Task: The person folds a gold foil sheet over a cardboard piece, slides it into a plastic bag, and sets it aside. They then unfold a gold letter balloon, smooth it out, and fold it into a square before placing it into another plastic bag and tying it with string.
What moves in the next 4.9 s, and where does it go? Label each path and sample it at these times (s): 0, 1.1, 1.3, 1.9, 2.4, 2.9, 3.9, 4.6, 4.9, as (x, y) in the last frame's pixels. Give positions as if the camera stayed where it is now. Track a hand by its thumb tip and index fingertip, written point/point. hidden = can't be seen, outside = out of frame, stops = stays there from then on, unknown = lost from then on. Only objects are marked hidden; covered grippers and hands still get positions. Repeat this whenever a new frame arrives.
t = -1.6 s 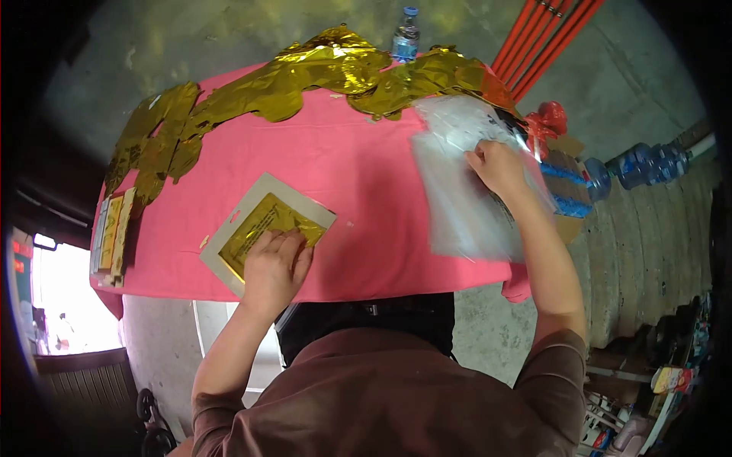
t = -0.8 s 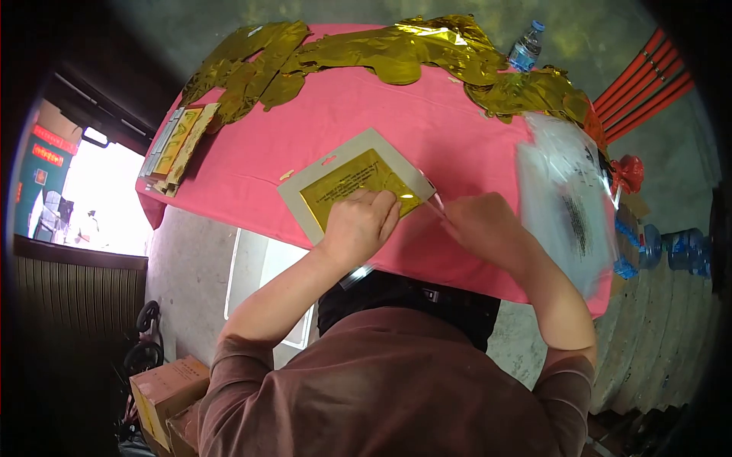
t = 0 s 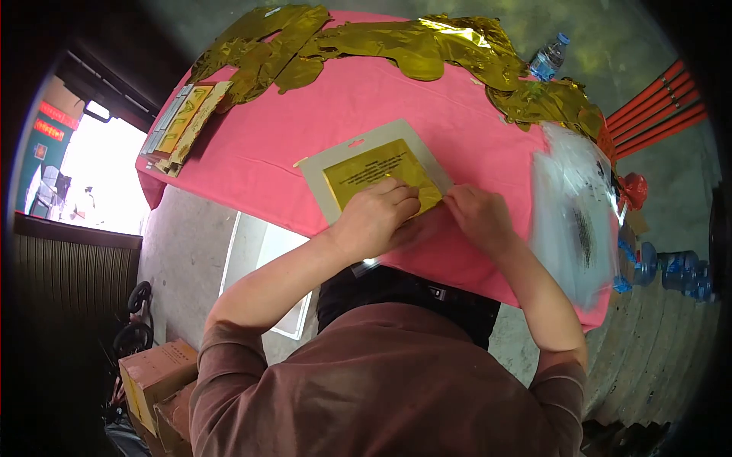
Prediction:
clear packet with cardboard and folded gold foil: (375, 181) (393, 180) (393, 180) (398, 188) (395, 190) (388, 188) (382, 159) (396, 153) (391, 150)
left hand: (412, 223)/(413, 207) (387, 221)/(399, 186) (387, 221)/(400, 186) (377, 249)/(388, 232) (370, 242)/(368, 240) (364, 235)/(358, 231) (321, 199)/(317, 190) (328, 149)/(331, 142) (325, 129)/(331, 115)
right hand: (449, 202)/(454, 199) (401, 248)/(395, 240) (413, 256)/(410, 250) (512, 261)/(521, 252) (475, 237)/(471, 222) (460, 199)/(466, 204) (463, 178)/(462, 174) (452, 188)/(449, 181) (446, 192)/(441, 186)

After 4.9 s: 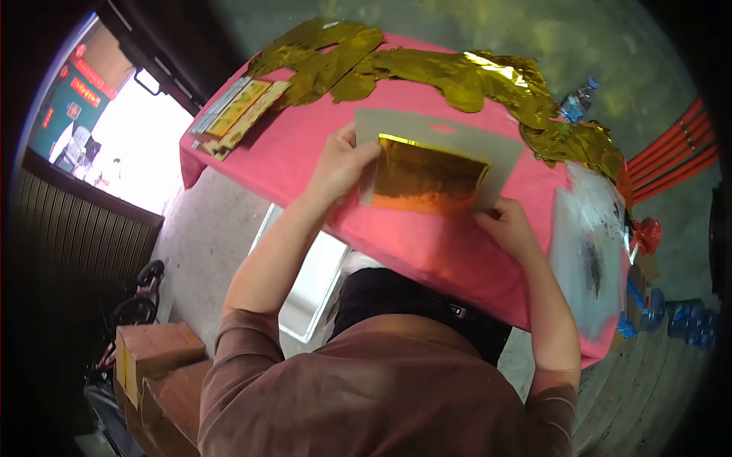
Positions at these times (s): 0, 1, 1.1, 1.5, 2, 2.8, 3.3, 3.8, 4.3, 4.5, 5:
clear packet with cardboard and folded gold foil: (431, 170) (284, 271) (290, 271) (325, 253) stops
gold foil letter A balloon: (323, 59) (323, 59) (323, 59) (323, 59) (321, 62) (367, 62) (530, 211) (476, 168) (432, 141) (423, 150) (426, 168)
left hand: (384, 139)/(389, 128) (277, 278)/(280, 281) (282, 277)/(281, 282) (302, 262)/(304, 264) (323, 109)/(319, 104) (374, 90)/(373, 84) (581, 332)/(585, 333) (337, 95)/(343, 101) (367, 137)/(370, 111) (407, 184)/(415, 152) (413, 115)/(412, 104)
right hand: (476, 214)/(472, 208) (447, 223)/(441, 218) (450, 225)/(444, 220) (454, 211)/(449, 203) (446, 210)/(447, 186) (445, 209)/(446, 191) (566, 155)/(533, 132) (575, 151)/(559, 149) (491, 172)/(493, 154) (457, 200)/(463, 168) (452, 226)/(466, 186)

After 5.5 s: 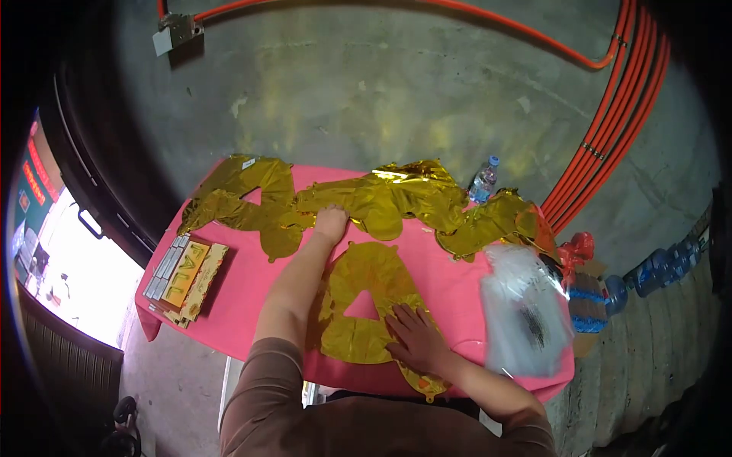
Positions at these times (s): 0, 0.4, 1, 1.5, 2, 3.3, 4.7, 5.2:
gold foil letter F balloon: (375, 199) (376, 195) (392, 196) (419, 206) (411, 202) (360, 325) (381, 304) (375, 309)
left hand: (341, 219)/(339, 221) (346, 224)/(338, 222) (353, 201)/(347, 201) (376, 184)/(373, 182) (371, 170)/(359, 161) (349, 301)/(350, 289) (343, 267)/(342, 255) (343, 336)/(340, 305)
right hand: (389, 347)/(390, 316) (392, 345)/(391, 315) (391, 345)/(391, 318) (382, 244)/(388, 223) (377, 231)/(372, 219) (377, 270)/(379, 266) (399, 258)/(402, 232) (363, 315)/(364, 282)

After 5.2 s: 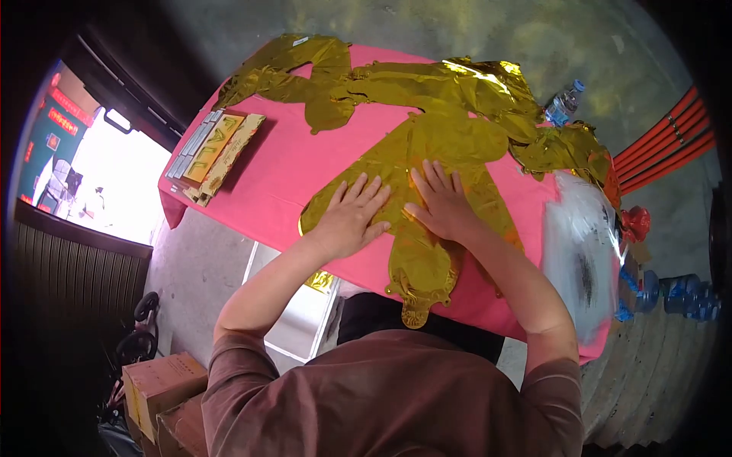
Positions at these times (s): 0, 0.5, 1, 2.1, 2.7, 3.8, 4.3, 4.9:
left hand: (383, 226)/(387, 189) (376, 229)/(377, 191) (366, 227)/(366, 192) (407, 154)/(412, 148) (409, 160)/(414, 150) stops
right hand: (411, 206)/(418, 170) (393, 206)/(403, 168) unknown

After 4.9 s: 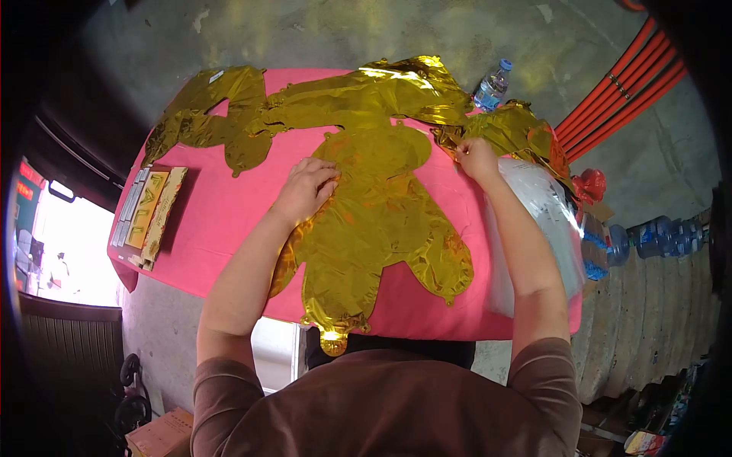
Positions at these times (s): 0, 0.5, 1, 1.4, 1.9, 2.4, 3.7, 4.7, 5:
gold foil letter L balloon: (501, 133) (497, 134) (515, 127) (633, 69) (538, 19) (360, 227) (372, 221) (348, 216) (347, 212)
left hand: (331, 185)/(335, 172) (330, 185)/(335, 173) (331, 185)/(335, 173) (331, 184)/(336, 172) (332, 185)/(335, 174) (332, 186)/(335, 173) (331, 184)/(333, 164) (322, 178)/(323, 163) (323, 180)/(324, 167)
right hand: (458, 154)/(460, 155) (471, 136)/(480, 136) (544, 107)/(544, 104) unknown

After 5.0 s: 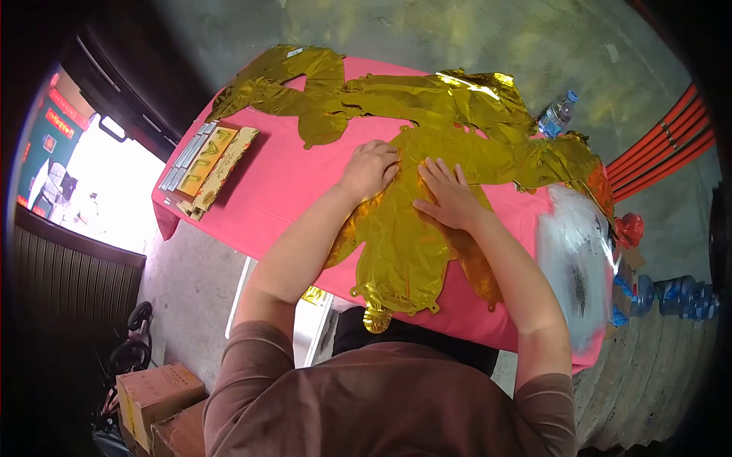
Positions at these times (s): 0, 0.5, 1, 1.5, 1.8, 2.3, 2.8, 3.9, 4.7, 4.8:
gold foil letter A balloon: (462, 242) (462, 242) (462, 242) (462, 242) (462, 242) (462, 242) (462, 242) (472, 234) (472, 229) (474, 226)
gold foil letter L balloon: (414, 203) (411, 207) (402, 212) (399, 214) (400, 213) (408, 212) (417, 209) (426, 209) stops
left hand: (394, 169)/(397, 158) (390, 166)/(395, 149) (362, 240)/(362, 228) (356, 258)/(360, 247) (355, 258)/(359, 249) (352, 259)/(357, 250) (390, 206)/(392, 199) (448, 168)/(450, 165) (449, 177)/(453, 166) (448, 177)/(454, 166)

